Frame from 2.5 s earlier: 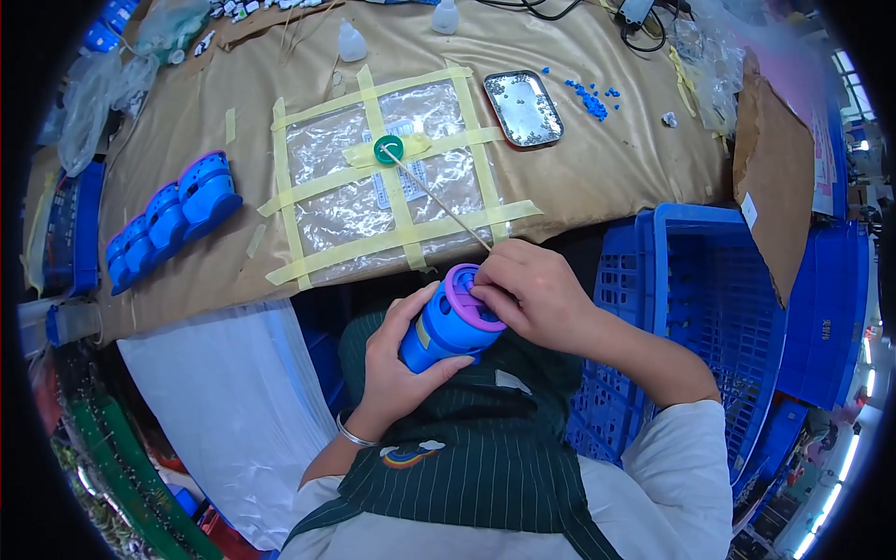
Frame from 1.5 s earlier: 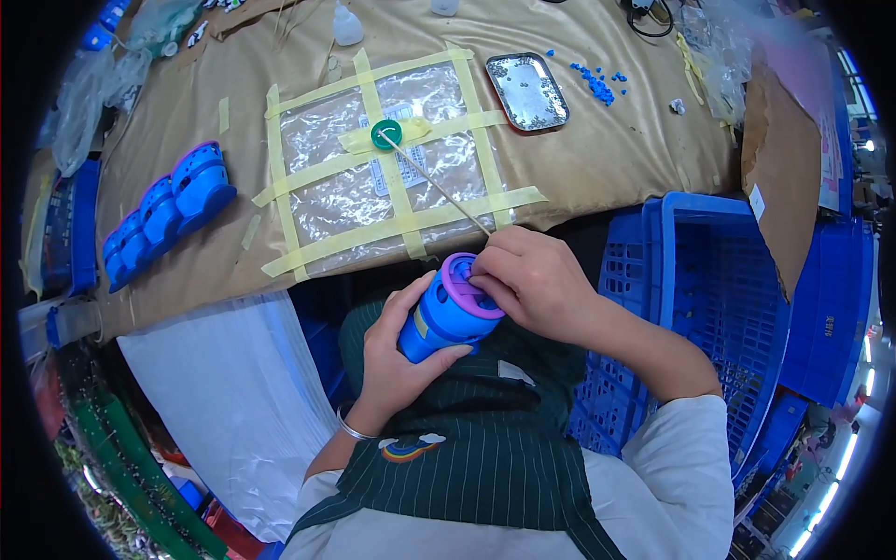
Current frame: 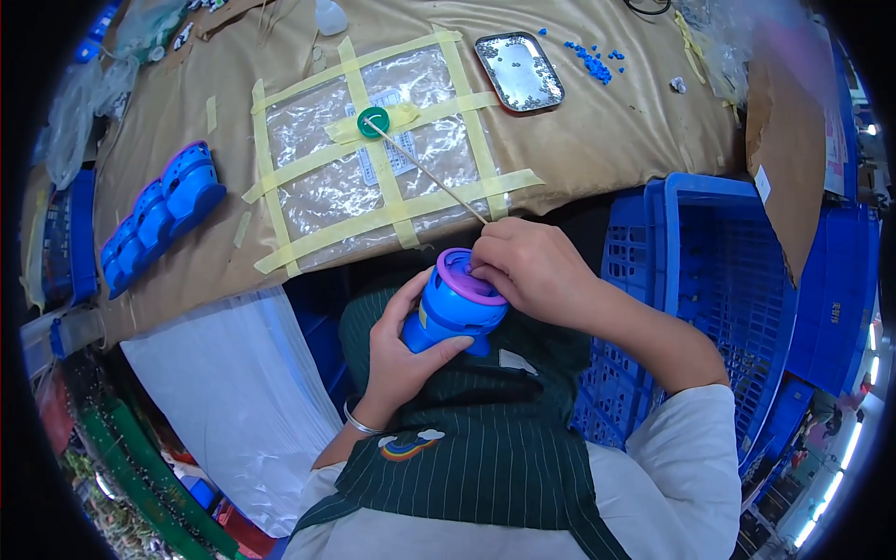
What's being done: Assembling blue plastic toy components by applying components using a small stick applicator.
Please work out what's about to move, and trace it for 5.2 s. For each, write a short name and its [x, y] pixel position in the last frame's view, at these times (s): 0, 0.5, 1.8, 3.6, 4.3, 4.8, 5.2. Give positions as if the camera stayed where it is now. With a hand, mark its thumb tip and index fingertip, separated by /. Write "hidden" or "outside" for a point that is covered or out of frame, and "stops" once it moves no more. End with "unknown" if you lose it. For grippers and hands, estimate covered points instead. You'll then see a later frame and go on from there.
blue toy body with pink rim: [455, 304] [452, 310] [279, 275] hidden [129, 314] stops
blue toy body with pink rim: hidden hidden hidden [663, 302] [623, 268] [435, 284] [431, 279]
left hand: [468, 343]/[433, 275] [470, 350]/[431, 278] [279, 316]/[248, 284] [123, 267]/[96, 265] [603, 349]/[590, 251] [450, 334]/[412, 262] [443, 327]/[408, 254]
right hand: [484, 275]/[486, 266] [478, 280]/[486, 272] [527, 225]/[529, 225] [669, 295]/[674, 308] [637, 316]/[657, 239] [534, 69]/[534, 64] [527, 67]/[528, 64]

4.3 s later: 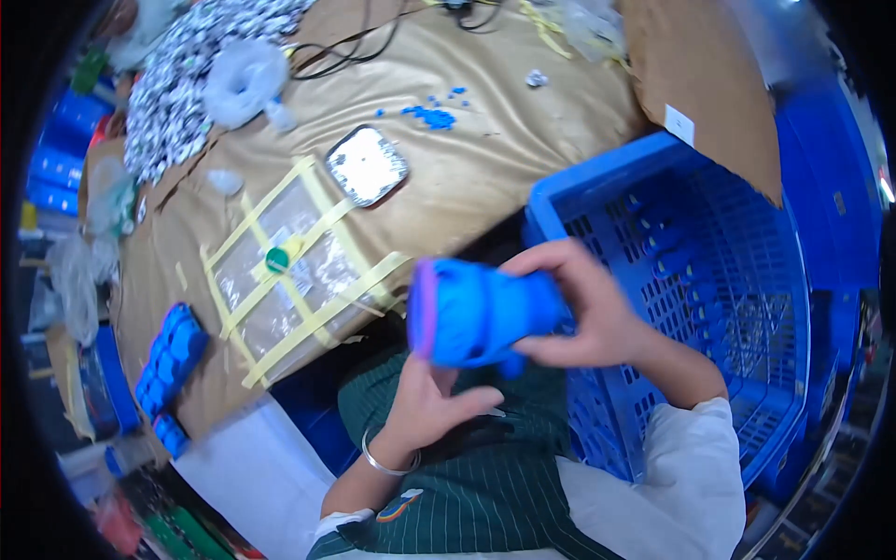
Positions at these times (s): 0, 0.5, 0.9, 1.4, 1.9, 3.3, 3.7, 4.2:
blue toy body with pink rim: [483, 314] [346, 369] [338, 367] [354, 372] [355, 374] [362, 374] stops
left hand: [498, 392]/[465, 304] [378, 405]/[344, 354] [370, 401]/[340, 348] [400, 406]/[350, 349] [405, 404]/[353, 348] [408, 405]/[360, 352] [407, 401]/[357, 350] [409, 409]/[364, 355]
right hand: [522, 351]/[512, 270] [386, 151]/[385, 146] [386, 149]/[387, 145] [379, 339]/[379, 332] [387, 340]/[385, 331] [389, 342]/[388, 334] [387, 345]/[390, 334] [404, 358]/[395, 348]

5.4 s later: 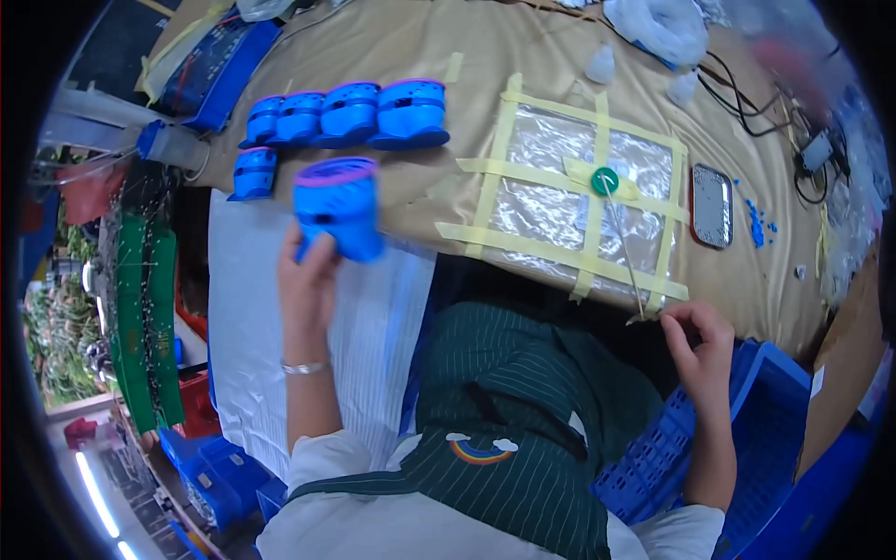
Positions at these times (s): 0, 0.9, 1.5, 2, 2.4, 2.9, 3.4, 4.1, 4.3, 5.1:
blue toy body with pink rim: [339, 209] hidden hidden [295, 174] stops
blue toy body with pink rim: hidden hidden [698, 440] [730, 432] [657, 338] [583, 321] [585, 312] [595, 328] [596, 332] [590, 335]
left hand: [331, 240]/[322, 208] [251, 152]/[215, 166] [358, 112]/[315, 91] [542, 219]/[528, 165] [639, 391]/[640, 315] [577, 368]/[569, 282] [578, 356]/[567, 278] [583, 367]/[577, 289] [584, 374]/[580, 295] [577, 375]/[578, 304]
right hand: [670, 320]/[671, 318] [714, 453]/[710, 457] [703, 437]/[703, 452] [729, 454]/[738, 438] [672, 394]/[702, 340] [712, 193]/[712, 190] [708, 189]/[706, 185] [639, 320]/[643, 314] [636, 328]/[642, 321] [632, 326]/[645, 322]

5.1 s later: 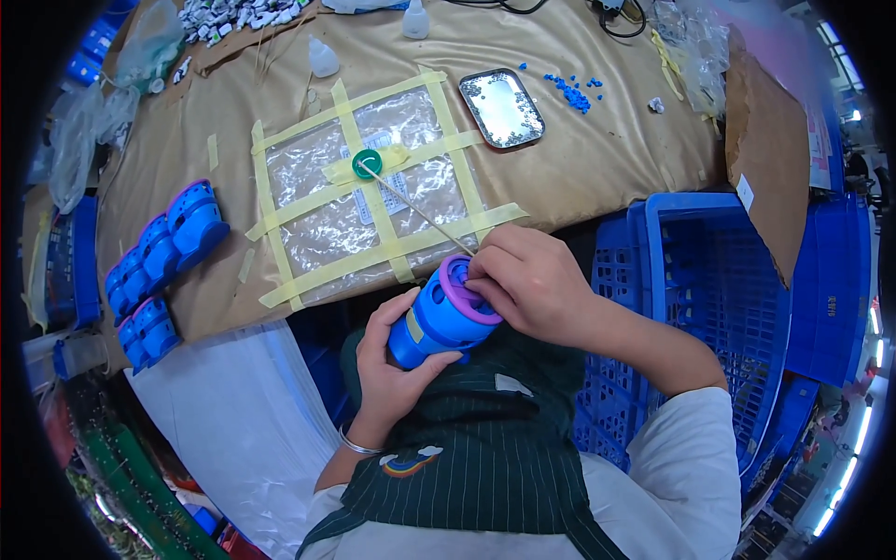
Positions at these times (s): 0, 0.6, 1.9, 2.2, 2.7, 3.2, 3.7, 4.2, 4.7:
right hand: [476, 283]/[484, 273] [477, 281]/[481, 273] [477, 276]/[483, 269] [477, 278]/[485, 270] [479, 291]/[484, 281] [475, 284]/[480, 275] [478, 283]/[483, 275] [473, 289]/[481, 279] [472, 300]/[478, 291]

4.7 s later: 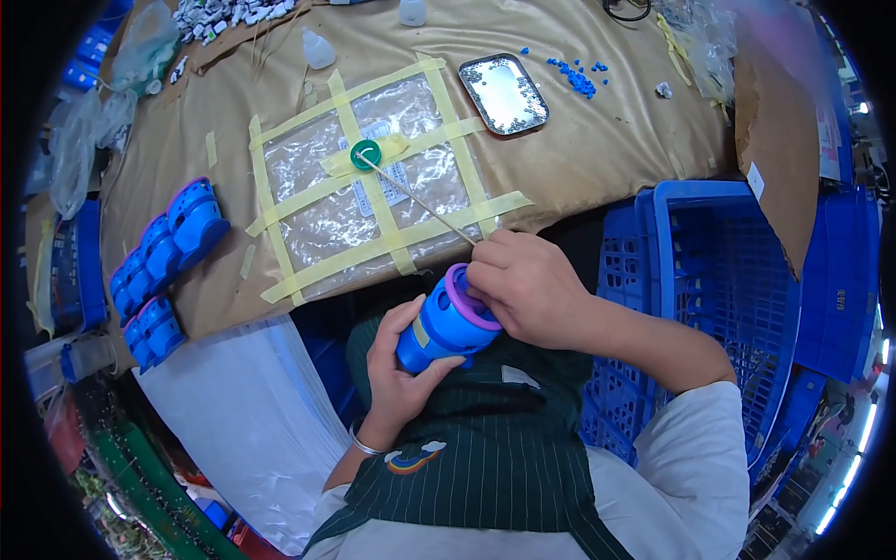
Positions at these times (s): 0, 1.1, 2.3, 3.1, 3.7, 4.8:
blue toy body with pink rim: [449, 319] [451, 308] [197, 298] [187, 310] stops
blue toy body with pink rim: hidden hidden hidden [677, 269] [681, 266] [402, 307]
left hand: [462, 359]/[419, 301] [462, 349]/[417, 291] [191, 326]/[191, 322] [162, 279]/[129, 299] [264, 255]/[238, 237] [427, 350]/[371, 285]
right hand: [476, 292]/[483, 282] [483, 276]/[486, 268] [671, 189]/[672, 192] [678, 276]/[681, 281] [688, 267]/[695, 270] [497, 111]/[498, 106]

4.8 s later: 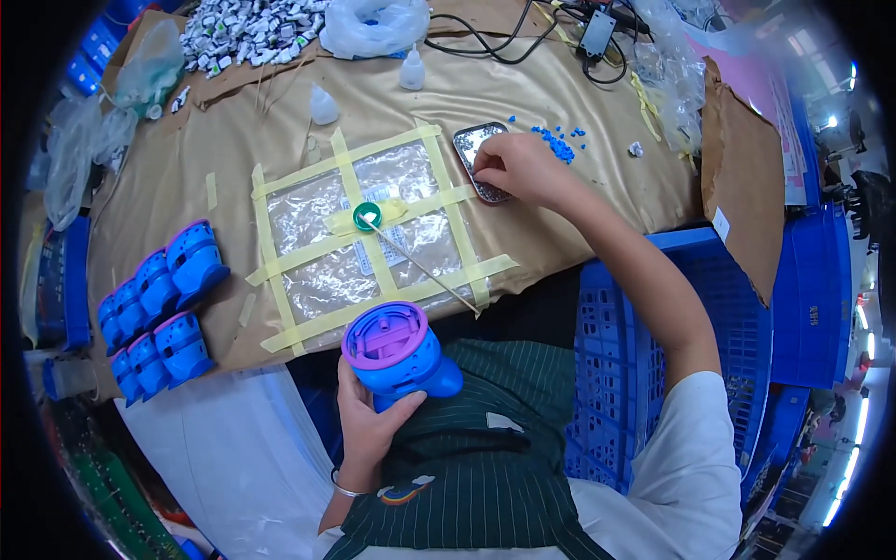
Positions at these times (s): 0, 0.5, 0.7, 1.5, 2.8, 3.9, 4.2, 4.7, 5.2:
blue toy body with pink rim: [399, 356] [399, 350] [422, 354] [447, 363] [384, 361] [196, 324] [206, 325] [230, 329] [244, 303]
blue toy body with pink rim: [654, 288] [654, 288] [654, 288] [654, 288] [654, 288] [654, 288] [654, 288] [655, 289] [651, 310]
left hand: [424, 394]/[369, 335] [408, 388]/[368, 332] [431, 391]/[388, 336] [458, 402]/[420, 345] [393, 398]/[349, 356] [204, 334]/[173, 338] [181, 325]/[140, 332] [195, 293]/[152, 283] [265, 298]/[230, 278]
right hand: [486, 173]/[487, 168] [481, 167]/[487, 167] [486, 188]/[492, 184] [470, 339]/[479, 326] [499, 313]/[498, 307] [635, 347]/[634, 349] [643, 308]/[646, 315] [655, 274]/[664, 292] [660, 316]/[658, 308]

